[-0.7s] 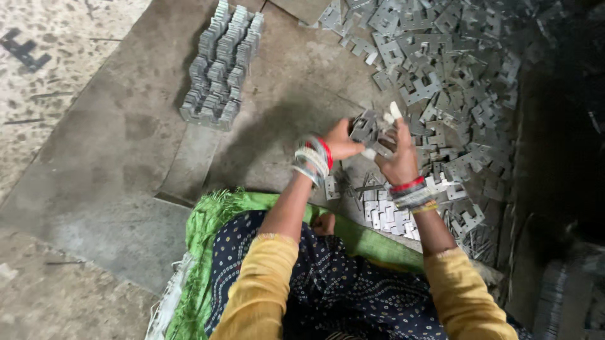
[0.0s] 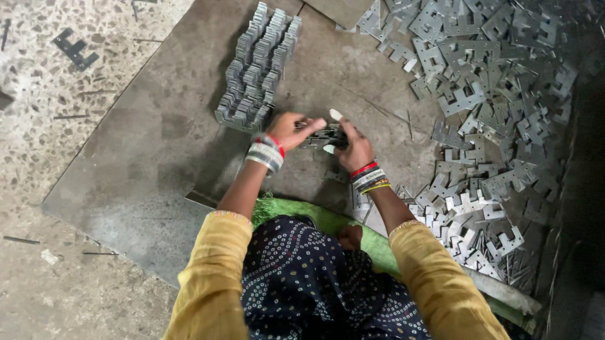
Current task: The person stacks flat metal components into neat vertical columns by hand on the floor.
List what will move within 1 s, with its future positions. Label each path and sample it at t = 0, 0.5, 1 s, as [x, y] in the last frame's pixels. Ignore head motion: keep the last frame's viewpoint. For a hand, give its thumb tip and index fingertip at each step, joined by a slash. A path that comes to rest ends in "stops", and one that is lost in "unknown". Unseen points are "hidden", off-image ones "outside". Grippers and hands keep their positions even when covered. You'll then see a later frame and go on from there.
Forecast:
left hand: [322, 125]/[315, 125] [284, 106]/[301, 98] [319, 137]/[318, 124]
right hand: [336, 148]/[341, 118] [322, 147]/[347, 114] [336, 148]/[351, 114]

